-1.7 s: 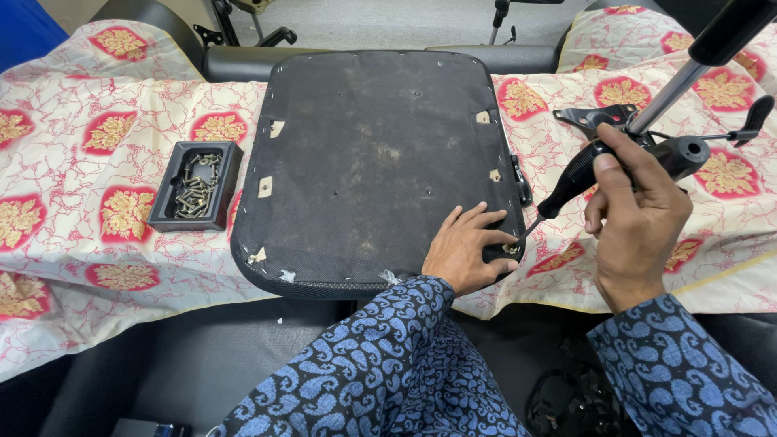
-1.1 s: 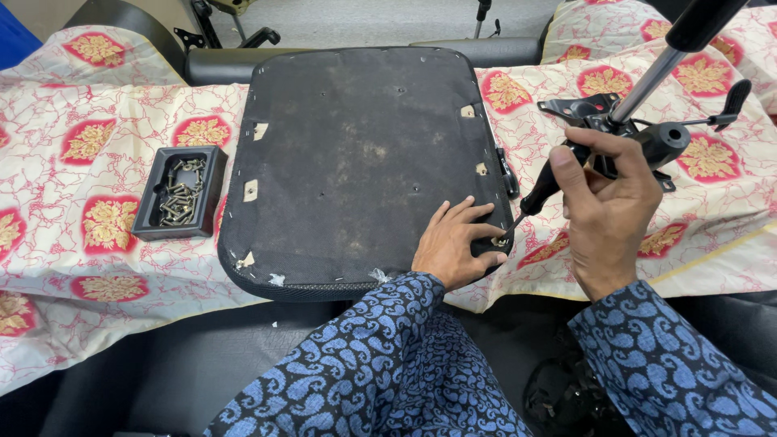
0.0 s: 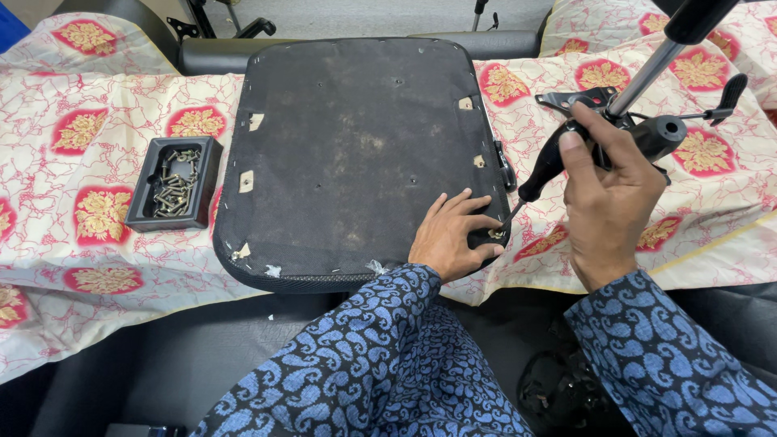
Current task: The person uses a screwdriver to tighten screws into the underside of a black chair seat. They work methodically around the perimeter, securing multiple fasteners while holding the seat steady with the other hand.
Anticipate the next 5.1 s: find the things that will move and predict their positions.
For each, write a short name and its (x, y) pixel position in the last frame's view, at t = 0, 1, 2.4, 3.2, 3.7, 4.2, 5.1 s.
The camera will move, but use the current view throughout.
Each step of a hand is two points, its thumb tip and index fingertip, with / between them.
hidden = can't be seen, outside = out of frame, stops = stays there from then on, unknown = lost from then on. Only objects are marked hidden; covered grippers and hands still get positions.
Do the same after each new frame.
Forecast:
black-handled screwdriver: (543, 171) (540, 171) (546, 178) (561, 175) (560, 177) (559, 175) (554, 176)
left hand: (502, 254)/(498, 232) (503, 254)/(496, 232) (501, 253)/(498, 230) (494, 244)/(482, 203) (471, 244)/(461, 214) stops
right hand: (564, 140)/(573, 116) (553, 147)/(567, 116) (563, 130)/(589, 119) (604, 145)/(610, 123) (606, 137)/(603, 113) (609, 133)/(603, 109) (601, 144)/(592, 123)

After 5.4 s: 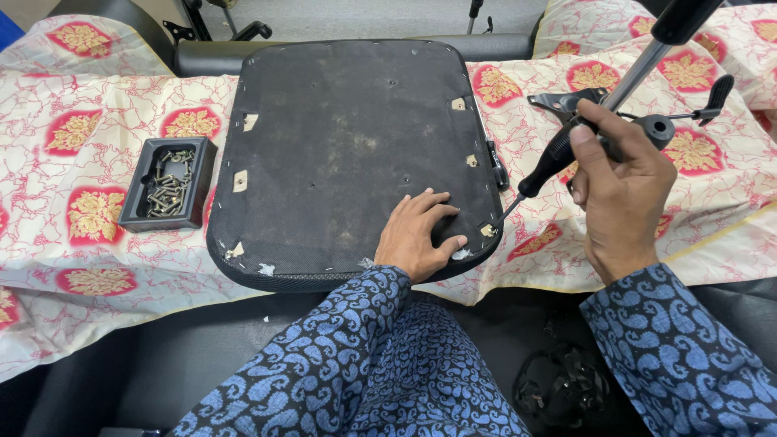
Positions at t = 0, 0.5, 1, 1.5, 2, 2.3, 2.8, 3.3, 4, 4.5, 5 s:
left hand: (463, 240)/(453, 211) (462, 240)/(452, 212) (464, 240)/(454, 213) (465, 241)/(455, 213) (462, 240)/(453, 212) (462, 243)/(485, 219) (463, 242)/(484, 227) (459, 243)/(483, 226) (459, 240)/(482, 225) (460, 241)/(483, 226) (485, 246)/(490, 222)
right hand: (581, 131)/(581, 108) (586, 133)/(589, 110) (592, 135)/(593, 111) (601, 141)/(590, 116) (597, 142)/(596, 118) (579, 130)/(589, 113) (587, 131)/(590, 113) (589, 134)/(594, 111) (578, 134)/(590, 117) (570, 130)/(585, 113) (567, 133)/(578, 110)

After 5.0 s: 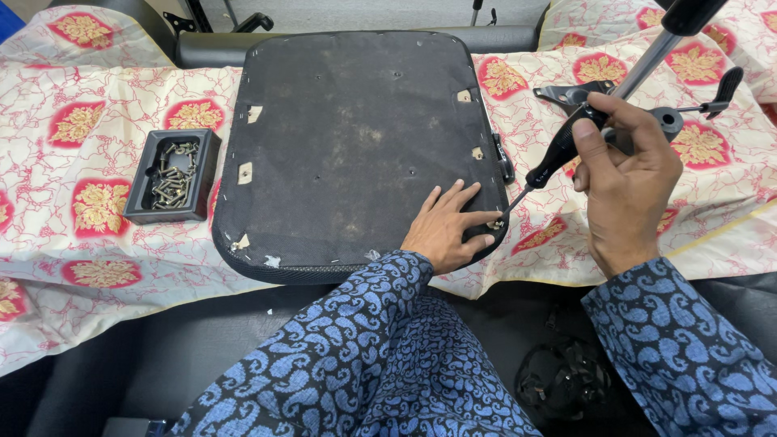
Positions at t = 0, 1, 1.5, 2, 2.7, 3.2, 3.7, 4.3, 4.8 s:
right hand: (581, 126)/(592, 103) (606, 132)/(610, 111) (583, 124)/(601, 106) (586, 123)/(601, 104) (607, 125)/(603, 106) (593, 132)/(599, 105) (588, 125)/(597, 108) (599, 119)/(602, 99) (610, 127)/(605, 104)

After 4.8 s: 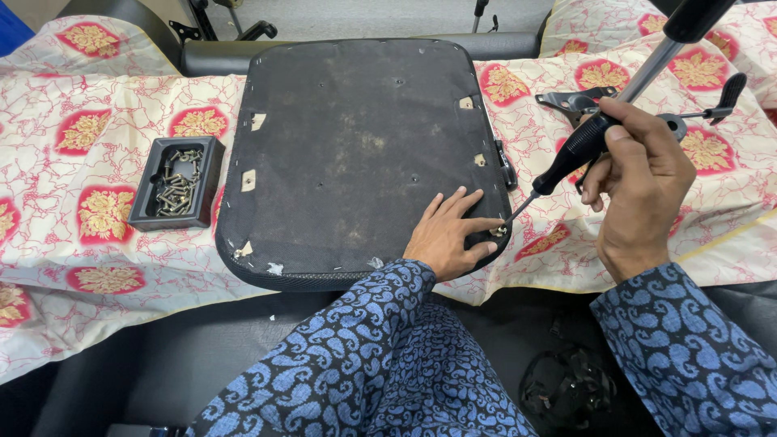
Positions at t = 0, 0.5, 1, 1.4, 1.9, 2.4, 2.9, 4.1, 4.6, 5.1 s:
right hand: (611, 135)/(605, 112) (595, 127)/(598, 115) (584, 126)/(597, 109) (588, 121)/(598, 105) (601, 127)/(604, 107) (615, 132)/(612, 113) (605, 121)/(601, 111) (595, 123)/(598, 119) (586, 131)/(597, 109) (600, 127)/(597, 109)

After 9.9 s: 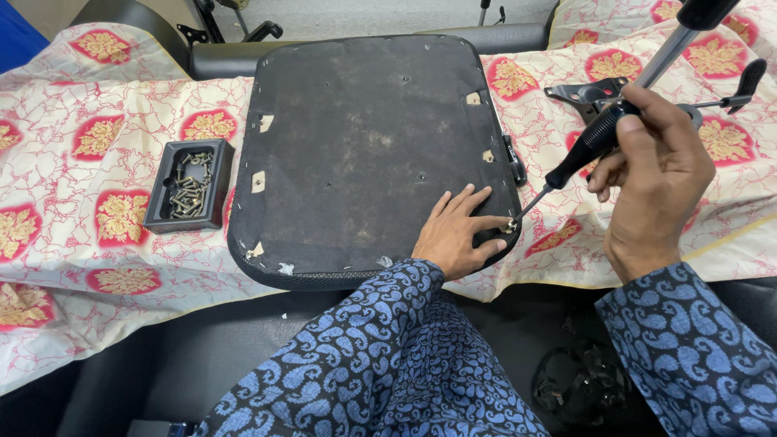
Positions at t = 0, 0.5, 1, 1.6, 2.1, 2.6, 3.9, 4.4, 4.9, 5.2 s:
black-handled screwdriver: (571, 164) (572, 165) (578, 168) (578, 167) (584, 171) (578, 166) (543, 145) (519, 151) stops
right hand: (625, 124)/(626, 99) (625, 132)/(626, 111) (621, 125)/(625, 106) (631, 130)/(627, 111) (633, 129)/(636, 108) (613, 125)/(635, 102) (552, 177)/(563, 166) (527, 189)/(527, 185) (509, 223)/(511, 211) (508, 231)/(507, 210)

